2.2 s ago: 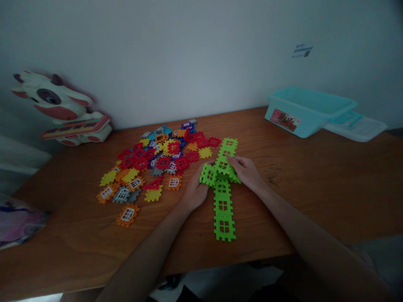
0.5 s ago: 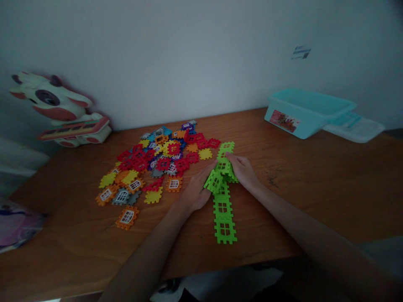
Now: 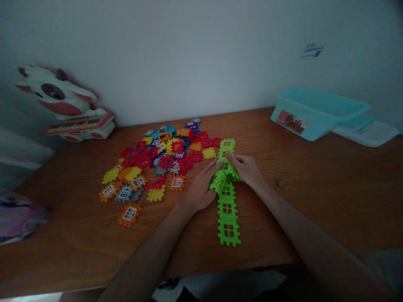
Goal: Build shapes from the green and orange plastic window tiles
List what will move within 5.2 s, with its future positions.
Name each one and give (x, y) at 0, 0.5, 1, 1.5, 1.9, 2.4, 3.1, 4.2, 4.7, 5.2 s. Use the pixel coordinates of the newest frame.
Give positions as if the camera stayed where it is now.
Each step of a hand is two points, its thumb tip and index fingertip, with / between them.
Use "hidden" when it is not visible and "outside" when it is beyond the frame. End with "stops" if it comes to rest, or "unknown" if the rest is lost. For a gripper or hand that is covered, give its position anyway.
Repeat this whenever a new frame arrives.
single green window tile: (218, 181) (217, 182) (212, 178) (206, 177) (201, 175) (205, 178) (212, 181) (205, 178) (206, 181) (212, 189)
long strip of green window tiles: (227, 211) (227, 211) (227, 211) (227, 211) (227, 211) (227, 211) (241, 213) (289, 196) (300, 196) (300, 196)
two-tile green window strip: (226, 154) (228, 157) (226, 161) (226, 161) (226, 161) (226, 161) (226, 161) (226, 161) (228, 164) (231, 166)
single green window tile: (236, 174) (239, 172) (240, 172) (241, 175) (232, 175) (234, 176) (239, 173) (239, 174) (239, 177) (242, 181)
single green window tile: hidden hidden hidden (215, 182) (215, 177) (228, 198) (241, 202) (282, 186) (295, 185) (295, 185)
green window tile box structure: hidden hidden (226, 181) (226, 181) (226, 181) (226, 181) (226, 181) (226, 181) (227, 186) (229, 189)
left hand: (214, 184)/(224, 162) (217, 181)/(223, 163) (212, 175)/(219, 163) unknown
right hand: (225, 153)/(235, 168) (241, 145)/(235, 163) (240, 153)/(237, 152) (230, 170)/(231, 174) (216, 195)/(216, 166) (224, 181)/(224, 174) (240, 236)/(230, 221) (239, 185)/(240, 162) (240, 187)/(240, 167) (237, 188)/(237, 169)

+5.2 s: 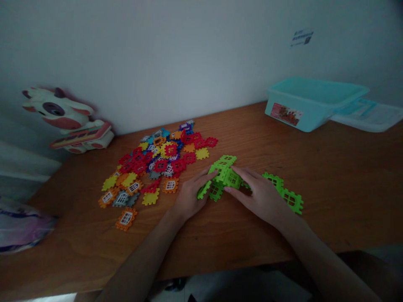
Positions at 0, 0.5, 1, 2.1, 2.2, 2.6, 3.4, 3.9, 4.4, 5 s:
single green window tile: (204, 190) (205, 188) (208, 190) (208, 183) (206, 182) (207, 183) (215, 188) (214, 188) (213, 187) (208, 186)
single green window tile: (232, 179) (232, 179) (233, 181) (233, 181) (233, 181) (234, 177) (237, 184) (237, 184) (239, 186) (228, 177)
left hand: (208, 186)/(218, 172) (206, 187)/(218, 172) (209, 186)/(218, 173) (206, 185)/(214, 169) (203, 183)/(212, 167) (205, 185)/(212, 166) (209, 190)/(220, 168) (208, 190)/(219, 169) (208, 188)/(218, 168) (201, 185)/(214, 166)
right hand: (228, 187)/(227, 167) (229, 187)/(232, 169) (227, 189)/(232, 171) (227, 188)/(234, 172) (227, 188)/(234, 172) (229, 184)/(235, 169) (230, 192)/(240, 179) (229, 191)/(226, 170) (233, 192)/(229, 173) (217, 184)/(219, 166)

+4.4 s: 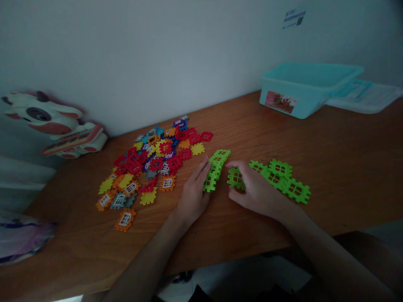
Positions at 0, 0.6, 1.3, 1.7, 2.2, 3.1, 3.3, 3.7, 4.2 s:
single green window tile: (210, 181) (206, 181) (206, 177) (207, 177) (207, 176) (209, 175) (208, 176) (184, 166) (190, 170)
two-tile green window strip: (219, 159) (211, 157) (209, 155) (208, 155) (208, 154) (210, 151) (209, 153) (208, 159) (208, 159)
single green window tile: (236, 178) (224, 171) (223, 169) (223, 169) (223, 170) (223, 170) (223, 170) (226, 168) (229, 169)
left hand: (205, 183)/(214, 162) (198, 181)/(210, 160) (197, 179)/(207, 159) (197, 180)/(208, 158) (197, 177)/(209, 156) (198, 178)/(212, 158) (201, 180)/(210, 158) (192, 161)/(197, 158) (201, 165)/(202, 168)
right hand: (230, 185)/(225, 167) (214, 179)/(215, 159) (213, 177)/(214, 160) (214, 177)/(215, 160) (214, 176)/(214, 160) (215, 177)/(213, 161) (214, 177)/(213, 160) (213, 176)/(215, 157) (223, 173)/(216, 156)

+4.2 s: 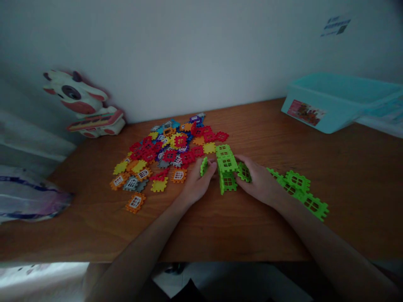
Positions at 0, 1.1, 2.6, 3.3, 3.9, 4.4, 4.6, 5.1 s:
single green window tile: (204, 166) (205, 166) (205, 170) (206, 171) (199, 165) (207, 171) (210, 175) (207, 174)
two-tile green window strip: (226, 158) (227, 162) (231, 159) (231, 159) (266, 174) (254, 175) (253, 180) (245, 178)
single green window tile: (243, 172) (243, 175) (242, 183) (261, 185) stops
green window tile box structure: (227, 180) (222, 185) (229, 184) (231, 174) (225, 173) (230, 175) (230, 178) (220, 188)
left hand: (216, 163)/(215, 166) (218, 162)/(216, 169) (224, 171)/(216, 170) (224, 175)/(215, 170) (216, 170)/(208, 165) (223, 175)/(215, 172) (224, 179)/(217, 172) (220, 181)/(214, 171)
right hand: (235, 175)/(231, 157) (229, 178)/(230, 162) (241, 188)/(239, 186) (251, 183)/(249, 169) (256, 174)/(266, 170) (254, 179)/(247, 166) (250, 182)/(242, 171) (252, 182)/(249, 179)

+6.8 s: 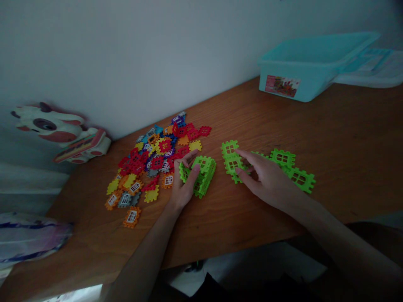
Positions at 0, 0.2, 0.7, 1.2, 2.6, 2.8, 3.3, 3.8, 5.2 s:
single green window tile: (183, 172) (185, 172) (185, 168) (193, 170) (188, 170) stops
green window tile box structure: (203, 175) (203, 175) (211, 180) (210, 180) (217, 181) (217, 181) (218, 185) (214, 174) (220, 171)
left hand: (197, 165)/(189, 168) (198, 165)/(190, 168) (186, 158)/(192, 161) (194, 164)/(199, 160) (207, 170)/(209, 163) (208, 172)/(208, 165) (216, 182)/(218, 164) (211, 173)/(204, 155) (208, 172)/(207, 157)
right hand: (239, 168)/(231, 152) (232, 172)/(230, 156) (224, 186)/(221, 161) (219, 191)/(215, 166) (228, 181)/(213, 167) (228, 180)/(213, 165) (225, 189)/(211, 166) (218, 205)/(220, 160) (231, 169)/(238, 183)

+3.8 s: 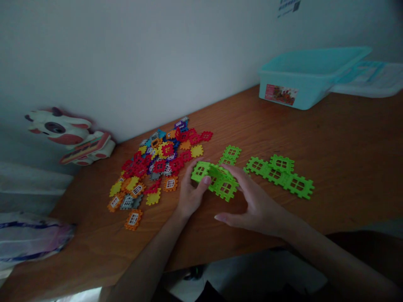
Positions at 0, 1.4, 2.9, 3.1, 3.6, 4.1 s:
left hand: (211, 177)/(205, 160) (209, 176)/(208, 162) (221, 186)/(215, 174) (222, 186)/(215, 171) (227, 189)/(214, 170) (219, 180)/(209, 169)
right hand: (218, 208)/(221, 165) (232, 173)/(238, 188) (235, 178)/(236, 184) (234, 178)/(235, 184) (231, 172)/(240, 184) (233, 173)/(236, 175)

